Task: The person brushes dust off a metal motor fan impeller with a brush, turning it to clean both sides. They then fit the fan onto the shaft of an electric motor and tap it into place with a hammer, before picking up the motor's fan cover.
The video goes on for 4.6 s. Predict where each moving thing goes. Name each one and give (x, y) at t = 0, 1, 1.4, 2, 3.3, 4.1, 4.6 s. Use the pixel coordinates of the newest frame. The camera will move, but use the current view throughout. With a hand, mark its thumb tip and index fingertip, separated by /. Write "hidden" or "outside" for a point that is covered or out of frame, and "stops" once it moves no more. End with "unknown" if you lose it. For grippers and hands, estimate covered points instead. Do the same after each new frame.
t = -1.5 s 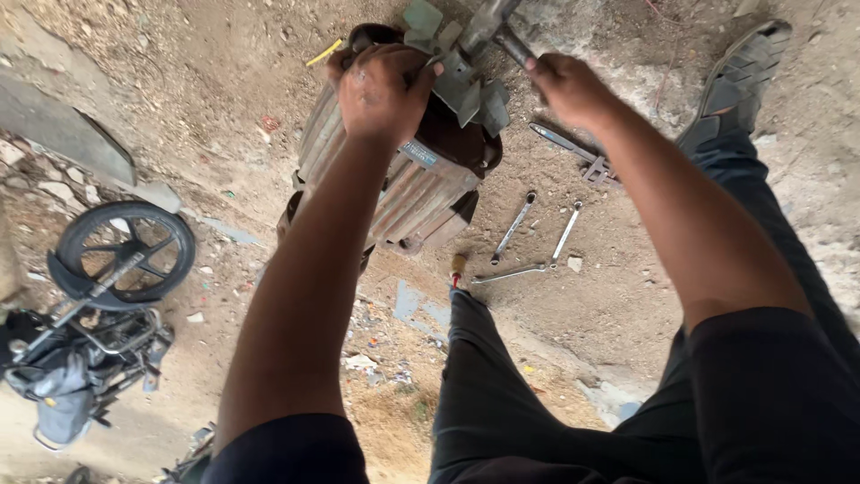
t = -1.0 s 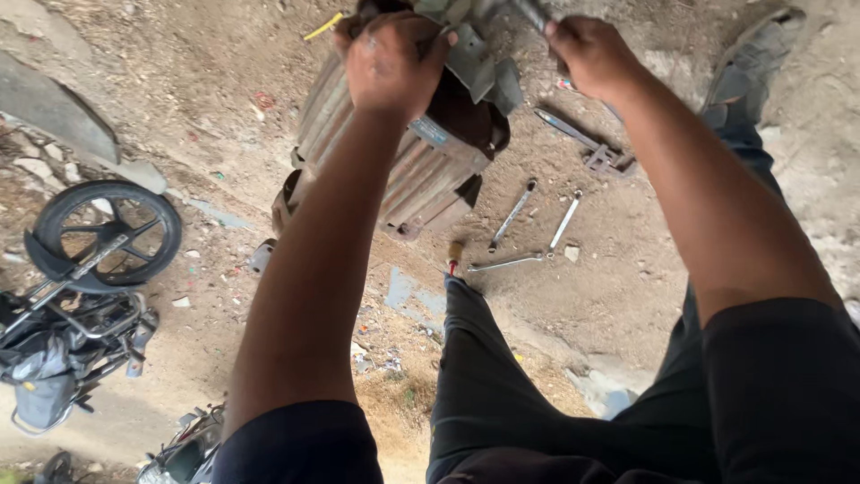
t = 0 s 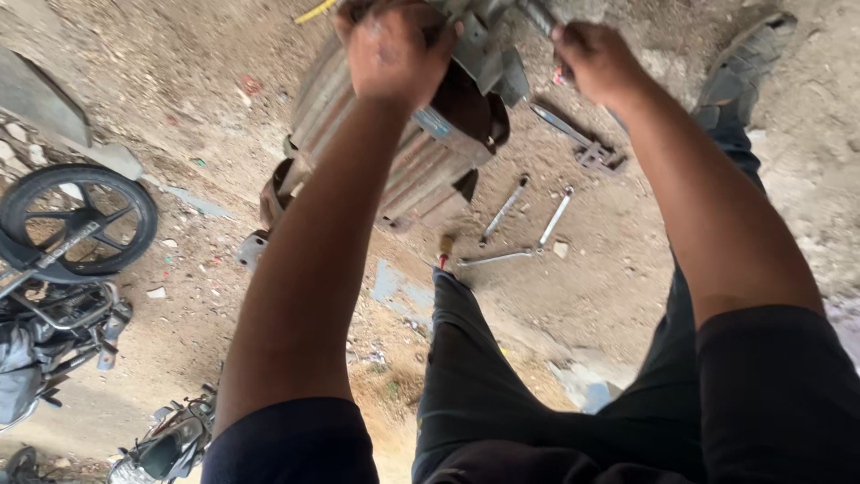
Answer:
metal hammer: (542, 19) (528, 18) (547, 43) (530, 13) (550, 22) (545, 46) (540, 43)
left hand: (455, 26)/(441, 33) (455, 29)/(443, 33) (455, 31)/(442, 35) (453, 33)/(438, 43) (456, 31)/(442, 28) (458, 34)/(442, 30) (471, 10)/(447, 2)
right hand: (557, 17)/(561, 52) (551, 15)/(552, 53) (565, 44)/(563, 82) (543, 8)/(547, 51) (550, 30)/(551, 62) (550, 38)/(551, 76) (535, 26)/(536, 68)

